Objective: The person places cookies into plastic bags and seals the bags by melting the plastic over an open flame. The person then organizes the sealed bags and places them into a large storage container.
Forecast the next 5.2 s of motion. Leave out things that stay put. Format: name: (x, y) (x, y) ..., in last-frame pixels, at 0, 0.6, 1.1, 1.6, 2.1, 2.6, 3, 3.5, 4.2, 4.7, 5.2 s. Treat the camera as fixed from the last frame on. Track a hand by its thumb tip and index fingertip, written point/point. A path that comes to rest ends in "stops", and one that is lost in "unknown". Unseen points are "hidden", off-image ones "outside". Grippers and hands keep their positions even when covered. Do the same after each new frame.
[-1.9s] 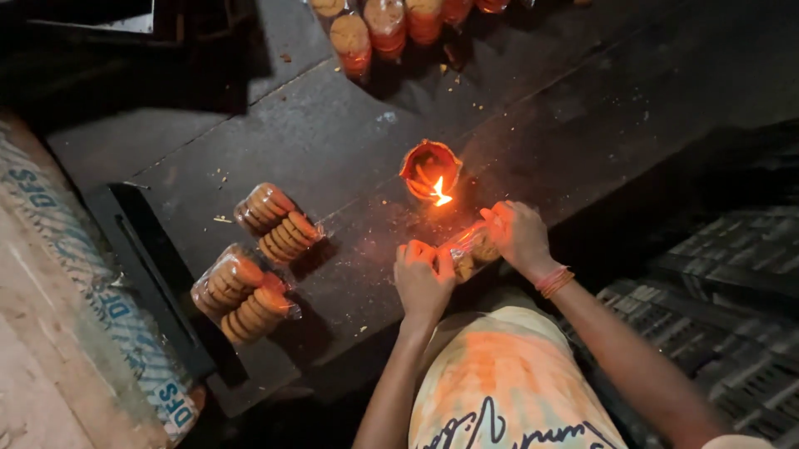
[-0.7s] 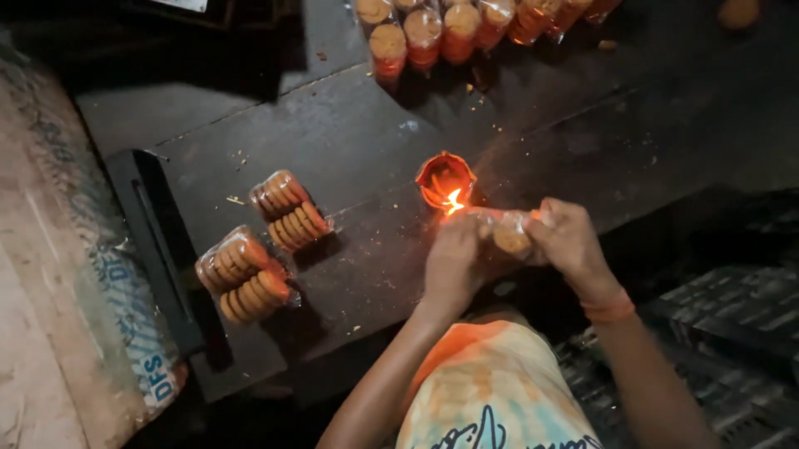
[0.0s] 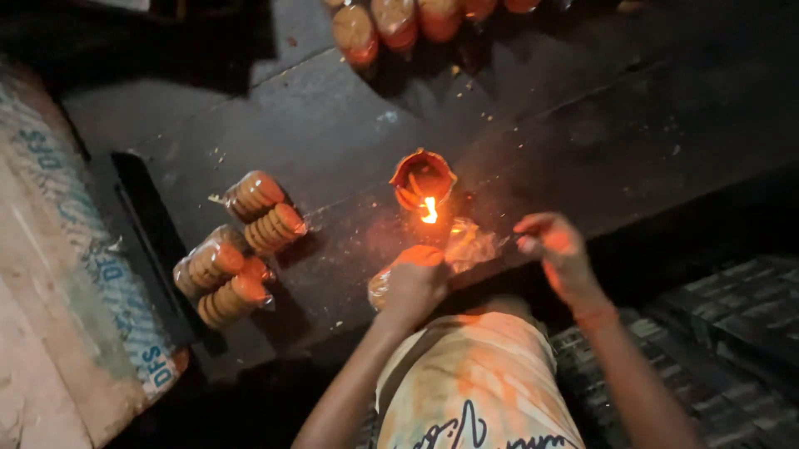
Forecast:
clear plastic bag of cookies: (418, 272) (377, 384) (371, 350) (421, 355) (444, 298) (434, 295) (439, 304) (303, 258) (264, 239) stops
clear plastic bag of cookies: (355, 30) (355, 30) (355, 30) (355, 30) (355, 30) (355, 30) (355, 30) (355, 30) (364, 29) (333, 8) (415, 329)
left hand: (446, 267)/(439, 261) (387, 331)/(395, 329) (374, 377)/(368, 358) (410, 317)/(407, 311) (441, 282)/(419, 258) (432, 284)/(432, 275) (433, 331)/(413, 288) (302, 259)/(288, 234) outside/(311, 8) (306, 6)/(301, 2) (414, 324)/(406, 313)
right hand: (511, 248)/(516, 227) (373, 403)/(359, 383) (363, 321)/(352, 318) (415, 328)/(410, 315) (449, 249)/(448, 257) (443, 249)/(443, 257) (441, 278)/(447, 261) (531, 246)/(532, 236) (535, 203)/(536, 199) (539, 191)/(549, 180) (433, 308)/(403, 251)

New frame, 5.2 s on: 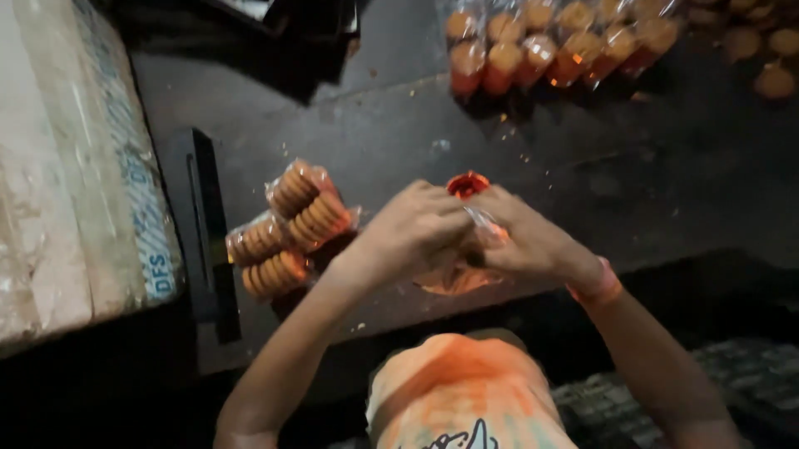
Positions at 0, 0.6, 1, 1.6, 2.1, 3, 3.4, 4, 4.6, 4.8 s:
clear plastic bag of cookies: (462, 256) (494, 284) (468, 268) (458, 269) (476, 273) (526, 230) (520, 257) (466, 264) (479, 315) (469, 336)
left hand: (464, 249)/(462, 231) (458, 269)/(464, 270) (432, 233)/(435, 250) (429, 235)/(425, 244) (450, 267)/(442, 277) (525, 260)/(533, 213) (502, 279)/(493, 231) (489, 264)/(487, 256) (471, 261)/(475, 270) (487, 302)/(495, 295)
right hand: (472, 253)/(453, 200) (506, 256)/(511, 250) (475, 218)/(478, 219) (474, 225)/(478, 223) (502, 255)/(521, 256) (545, 212)/(553, 222) (540, 241)/(551, 253) (542, 243)/(552, 239) (492, 309)/(482, 296) (476, 342)/(470, 331)

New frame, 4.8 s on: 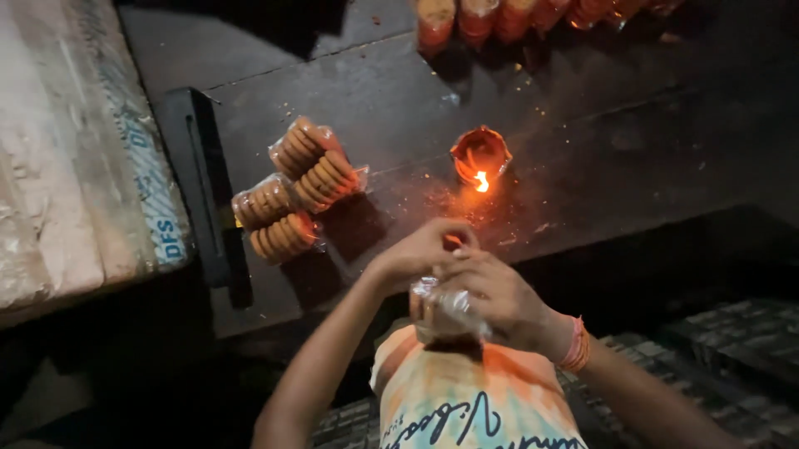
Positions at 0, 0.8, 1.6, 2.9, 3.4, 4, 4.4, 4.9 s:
clear plastic bag of cookies: (446, 312) (495, 269) (475, 246) (292, 162) stops
clear plastic bag of cookies: (434, 22) (434, 22) (434, 22) (434, 22) (430, 3) outside (494, 220) (480, 238)
left hand: (465, 277)/(475, 270) (495, 232)/(497, 221) (482, 227)/(476, 225) (262, 135)/(233, 129) outside (447, 9)/(449, 1) (484, 214)/(485, 194) (447, 201)/(457, 209)
right hand: (449, 317)/(443, 306) (496, 244)/(490, 235) (483, 208)/(484, 213) (566, 203)/(573, 201) (569, 187)/(574, 187) (536, 111)/(645, 0) (524, 210)/(500, 186) (495, 178)/(493, 182)

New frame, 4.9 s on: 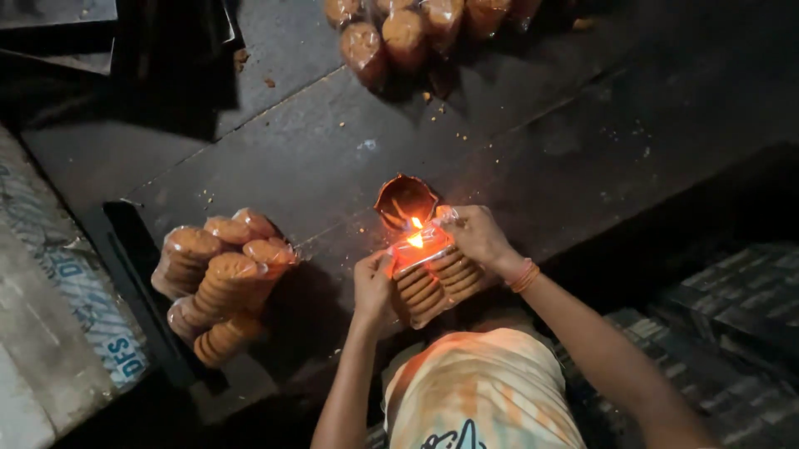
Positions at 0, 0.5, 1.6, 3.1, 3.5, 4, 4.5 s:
clear plastic bag of cookies: (437, 279) (436, 276) (469, 262) (443, 292) (451, 329) (411, 403) (445, 354)
left hand: (393, 251)/(406, 256) (390, 245)/(396, 263) (461, 282)/(457, 259) (444, 270)/(442, 276) (419, 271)/(435, 273) (415, 313)/(426, 314) (459, 365)/(452, 330)
right hand: (438, 222)/(438, 224) (436, 218)/(442, 217) (483, 248)/(498, 258) (464, 298)/(451, 250) (454, 302)/(446, 276) (447, 357)/(419, 345) (470, 288)/(455, 287)

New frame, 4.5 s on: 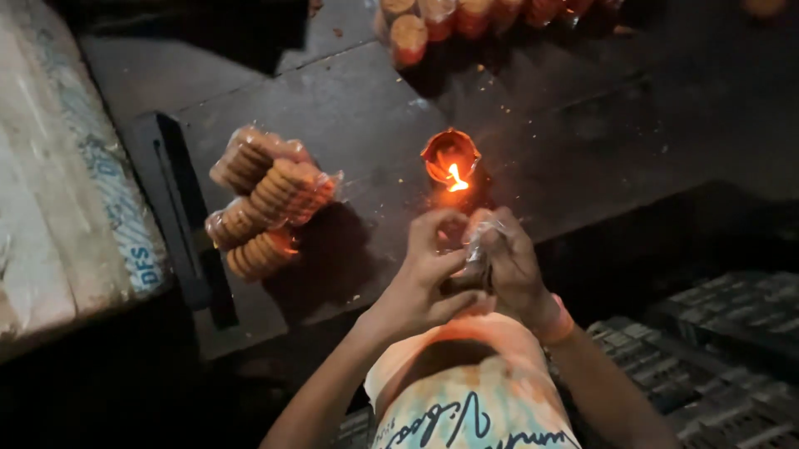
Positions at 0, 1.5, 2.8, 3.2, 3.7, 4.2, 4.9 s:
clear plastic bag of cookies: (468, 277) (472, 257) (347, 235) stops
clear plastic bag of cookies: (404, 29) (404, 29) (404, 29) (389, 45) outside (457, 227) (467, 253)
left hand: (479, 295)/(475, 262) (478, 242)/(475, 235) (401, 141)/(379, 129) outside/(369, 5) outside (453, 218)/(454, 202) (440, 217)/(440, 231)
right hand: (493, 236)/(479, 237) (481, 215)/(480, 222) (557, 192)/(558, 194) (551, 187)/(553, 188) (560, 160)/(570, 147) (464, 222)/(440, 189) (479, 208)/(479, 214)

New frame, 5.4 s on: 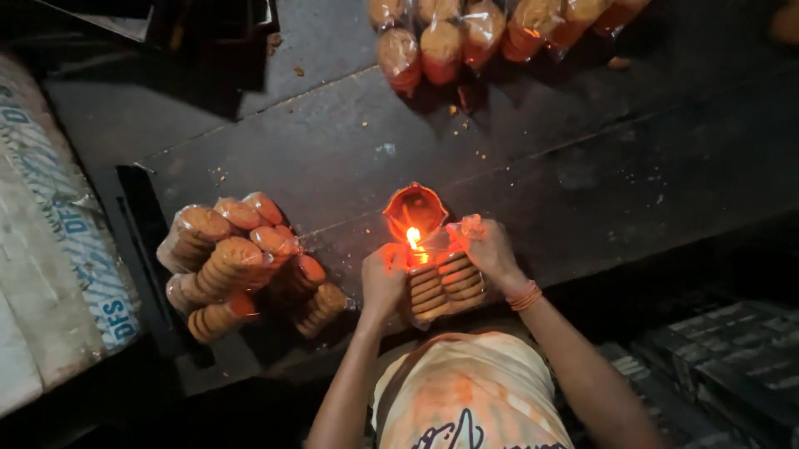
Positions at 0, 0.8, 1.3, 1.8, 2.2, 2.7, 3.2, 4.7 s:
clear plastic bag of cookies: (443, 283) (425, 300) (438, 304) (477, 273) (472, 266) (444, 283) (441, 309) (437, 300)
left hand: (402, 245)/(402, 257) (394, 302)/(382, 301) (403, 298)/(393, 308) (474, 311)/(470, 271) (463, 310)/(455, 264) (452, 315)/(432, 271) (441, 282)/(445, 287) (401, 253)/(417, 265)
right hand: (452, 227)/(457, 232) (445, 293)/(453, 288) (455, 298)/(468, 301) (487, 265)/(500, 278) (488, 256)/(492, 263) (470, 282)/(473, 284) (479, 289)/(475, 270) (445, 269)/(445, 271)

